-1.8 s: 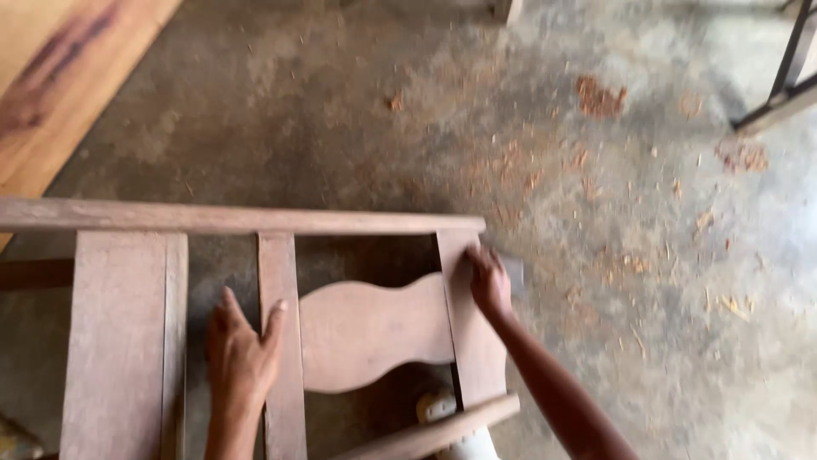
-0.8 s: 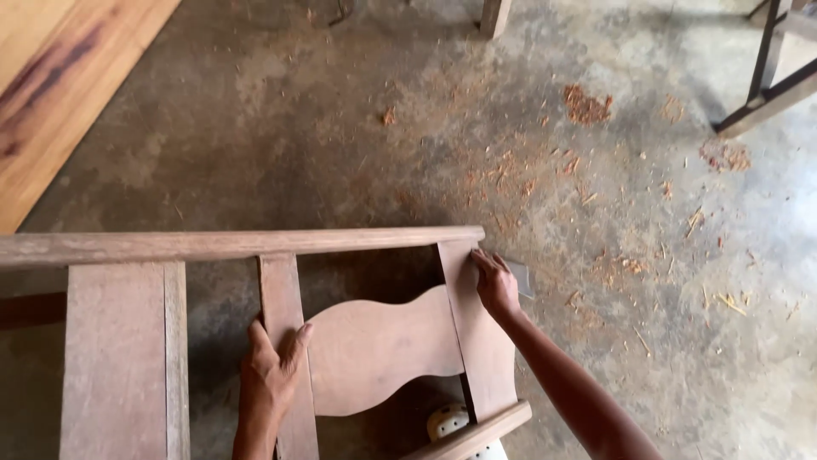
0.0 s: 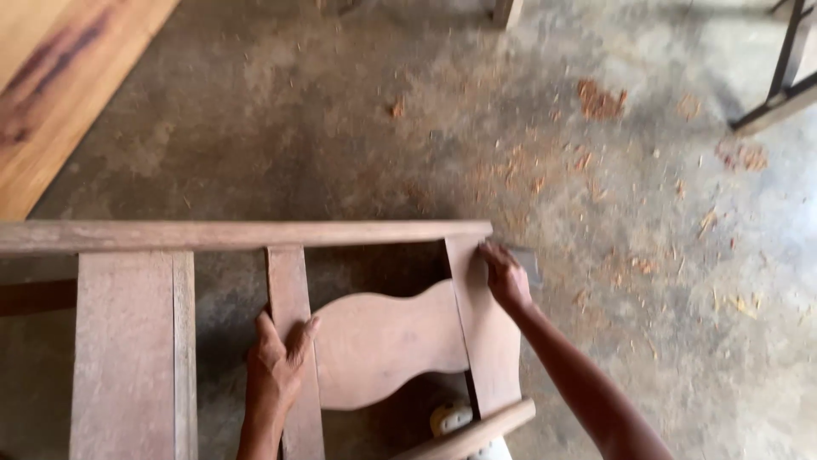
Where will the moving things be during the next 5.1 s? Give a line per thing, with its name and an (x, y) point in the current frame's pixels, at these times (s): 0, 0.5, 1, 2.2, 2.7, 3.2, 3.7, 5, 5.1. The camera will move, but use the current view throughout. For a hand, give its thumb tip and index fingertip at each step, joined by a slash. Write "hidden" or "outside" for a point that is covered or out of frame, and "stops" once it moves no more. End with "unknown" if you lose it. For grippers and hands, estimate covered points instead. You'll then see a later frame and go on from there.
wooden chair: (130, 365) (129, 359) (125, 355) (128, 356) (126, 358) (124, 356) (119, 358) (130, 390) (136, 385)
gray sandpaper piece: (523, 264) (511, 259) (498, 248) (482, 242) (509, 243) (499, 249) (513, 267) (332, 287) (325, 283)
left hand: (314, 318)/(278, 308) (315, 311)/(278, 307) (309, 312)/(275, 308) (304, 316)/(272, 310) (300, 315)/(270, 303) (301, 312)/(274, 306) (297, 314)/(270, 312) (289, 381)/(257, 382) (287, 375)/(259, 380)
right hand: (491, 253)/(482, 241) (473, 249)/(474, 233) (465, 245)/(462, 234) (462, 252)/(459, 248) (472, 248)/(464, 237) (454, 231)/(464, 212) (474, 251)/(474, 230) (302, 312)/(276, 283) (294, 311)/(266, 286)

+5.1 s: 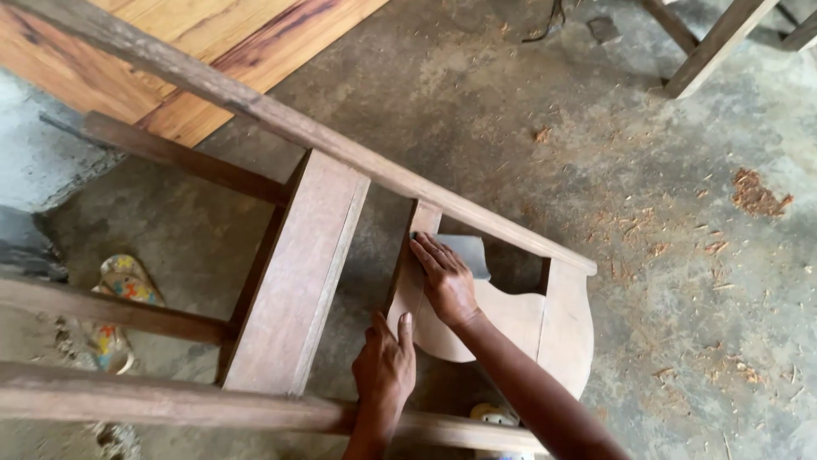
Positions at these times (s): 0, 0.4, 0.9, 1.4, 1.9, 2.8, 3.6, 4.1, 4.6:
gray sandpaper piece: (462, 254) (462, 246) (458, 262) (464, 243) (456, 270) (458, 239) (463, 271) (468, 253) (470, 242)
right hand: (427, 268)/(417, 239) (417, 253)/(412, 229) (416, 253)/(412, 229) (421, 233)/(416, 210) (418, 257)/(408, 235) (414, 237)/(409, 208) (420, 250)/(411, 227) (424, 240)/(418, 219) (428, 238)/(420, 219)

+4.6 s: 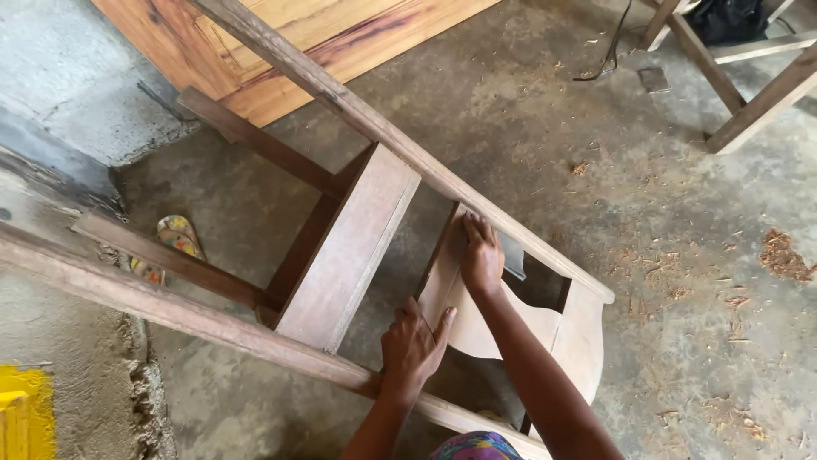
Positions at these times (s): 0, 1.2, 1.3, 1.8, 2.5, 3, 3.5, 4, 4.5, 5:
gray sandpaper piece: (509, 253) (503, 281) (505, 272) (503, 247) (505, 250) (474, 350) (492, 307) (492, 333) (489, 307) (499, 280)
left hand: (453, 309)/(415, 311) (453, 314)/(414, 312) (454, 314)/(414, 312) (453, 314)/(416, 313) (452, 313)/(417, 313) (370, 315)/(334, 282) (333, 335)/(310, 314) (333, 339)/(313, 308) stops
right hand: (471, 243)/(466, 225) (469, 258)/(462, 235) (466, 253)/(460, 230) (461, 238)/(457, 214) (462, 238)/(458, 220) (441, 366)/(427, 334) (455, 304)/(448, 277) (456, 300)/(452, 273) (448, 288)/(448, 265) (462, 270)/(460, 244)

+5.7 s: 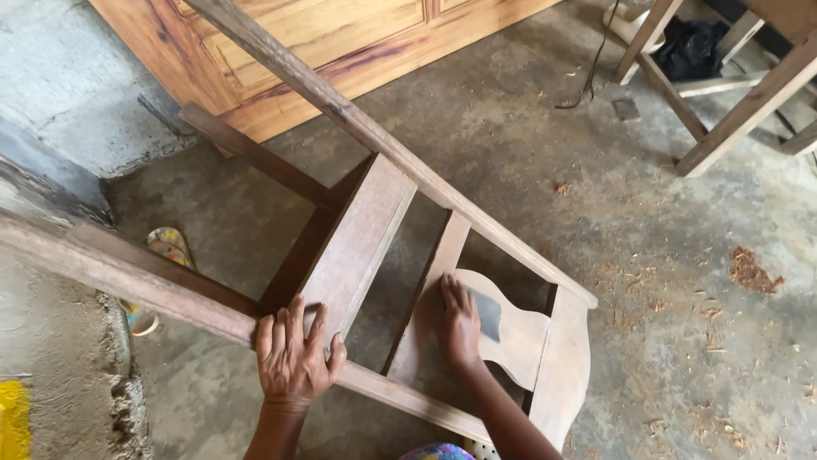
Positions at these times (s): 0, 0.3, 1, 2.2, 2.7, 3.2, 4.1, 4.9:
wooden chair: (352, 256) (350, 242) (352, 246) (342, 246) (341, 241) (337, 235) (336, 241) (342, 240)
gray sandpaper piece: (484, 313) (490, 268) (483, 303) (476, 266) (471, 259) (453, 268) (467, 304) (482, 312)
right hand: (452, 290)/(450, 261) (456, 260)/(455, 235) (444, 291)/(441, 265) (435, 274)/(431, 257) (429, 273)/(425, 254) (437, 286)/(422, 271) (434, 332)/(428, 303) (448, 321)/(443, 288)

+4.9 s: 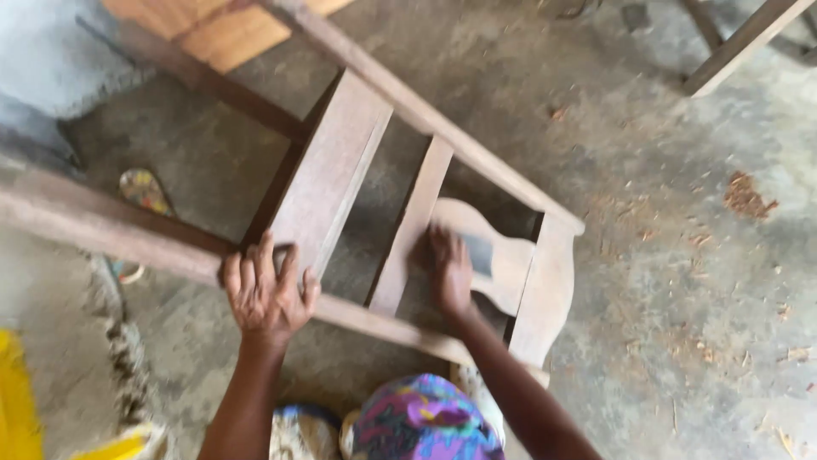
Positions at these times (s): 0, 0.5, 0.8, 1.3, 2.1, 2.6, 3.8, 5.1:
gray sandpaper piece: (475, 253) (468, 289) (470, 275) (463, 293) (560, 326) (560, 319) (543, 322) (442, 200)
left hand: (311, 271)/(292, 249) (306, 275)/(288, 252) (306, 275)/(287, 253) (306, 276)/(286, 255) (304, 279)/(287, 259) (301, 276)/(286, 256) (299, 271)/(281, 241) (292, 274)/(276, 244)
right hand: (440, 263)/(435, 229) (430, 279)/(424, 252) (432, 269)/(428, 238) (428, 282)/(422, 250) (527, 287)/(539, 276) (526, 281)/(538, 269) (519, 309)/(520, 290) (442, 205)/(433, 200)

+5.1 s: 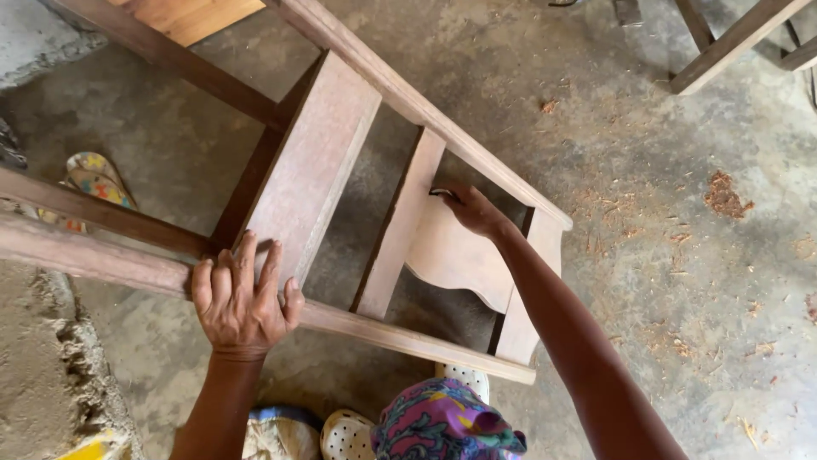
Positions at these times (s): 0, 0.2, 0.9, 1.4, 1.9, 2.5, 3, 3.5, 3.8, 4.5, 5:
wooden chair: (308, 172) (310, 175) (319, 183) (319, 177) (321, 180) (317, 183) (321, 182) (322, 178) stops
gray sandpaper piece: (442, 193) (474, 213) (510, 251) (502, 268) (464, 238) (454, 265) (453, 248) (447, 237) (425, 232) (422, 245) (448, 268)
right hand: (442, 199)/(432, 193) (468, 215)/(463, 209) (507, 247)/(501, 230) (471, 281)/(464, 245) (421, 255)/(419, 223) (425, 266)/(419, 236) (421, 257)/(406, 245) (429, 269)/(428, 219) (414, 257)/(420, 212) (410, 261)/(432, 225) (441, 277)/(468, 246)

